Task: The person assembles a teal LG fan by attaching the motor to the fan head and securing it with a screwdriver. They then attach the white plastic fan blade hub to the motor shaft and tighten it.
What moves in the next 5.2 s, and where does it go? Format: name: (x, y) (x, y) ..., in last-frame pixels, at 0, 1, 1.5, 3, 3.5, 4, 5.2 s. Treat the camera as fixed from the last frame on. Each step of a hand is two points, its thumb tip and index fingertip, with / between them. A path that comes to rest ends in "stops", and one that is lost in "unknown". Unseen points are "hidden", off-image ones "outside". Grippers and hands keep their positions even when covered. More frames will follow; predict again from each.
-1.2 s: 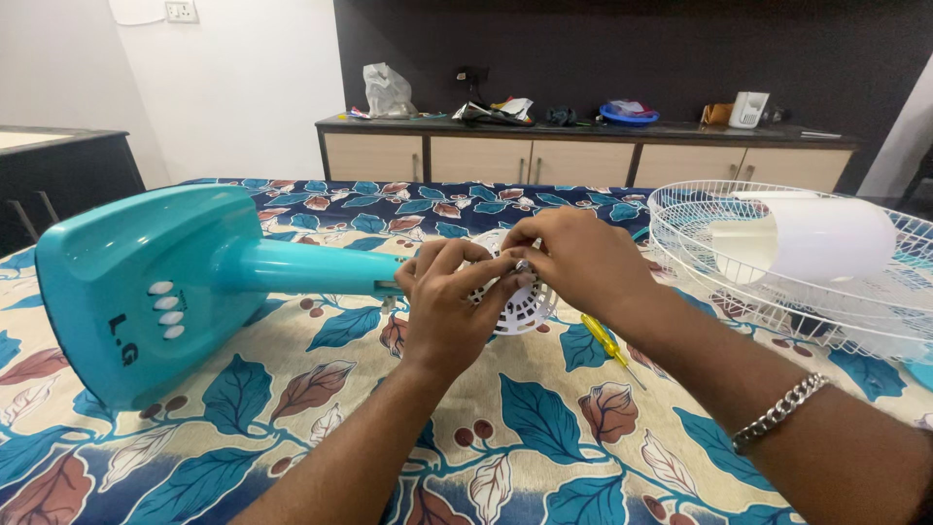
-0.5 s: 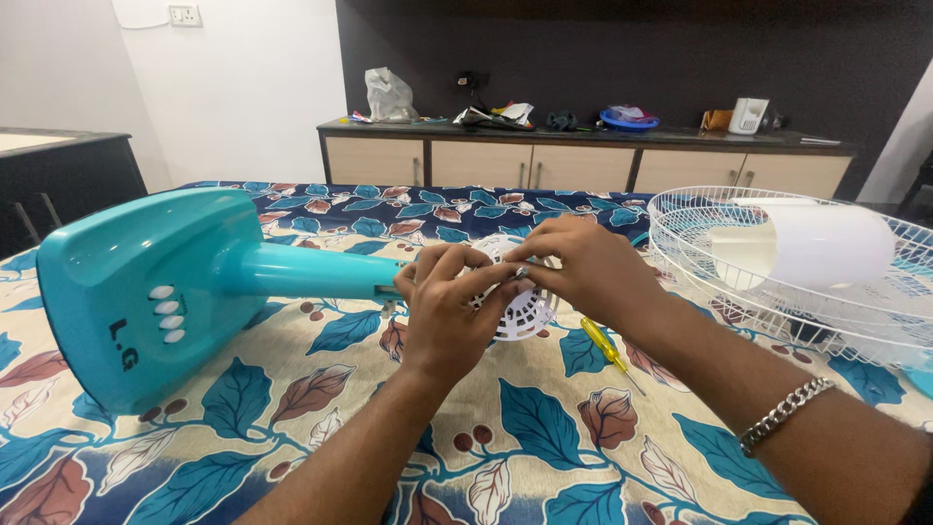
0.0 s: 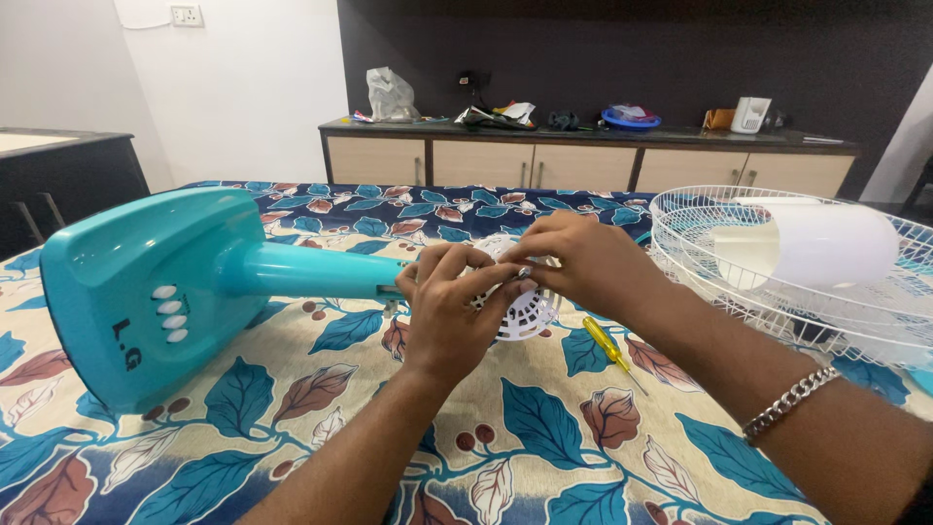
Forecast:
yellow screwdriver: (608, 347) (608, 347) (608, 347) (608, 347) (608, 347) (608, 347) (571, 376)
right hand: (520, 274)/(506, 255) (517, 271)/(512, 251) (521, 266)/(513, 256) (518, 268)/(519, 254) (521, 271)/(521, 256) (519, 265)/(526, 251) (574, 393)/(569, 363)

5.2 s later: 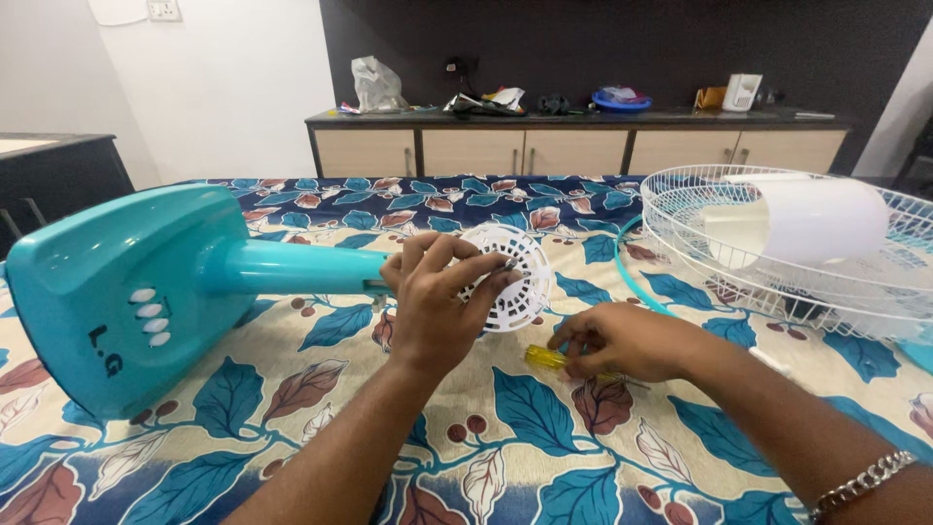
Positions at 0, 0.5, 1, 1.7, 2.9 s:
yellow screwdriver: (560, 362) (626, 155) (552, 217) (556, 222) (521, 227)
right hand: (566, 378)/(560, 348) (604, 173)/(604, 167) (529, 223)/(550, 200) (529, 232)/(549, 206) (530, 240)/(521, 182)

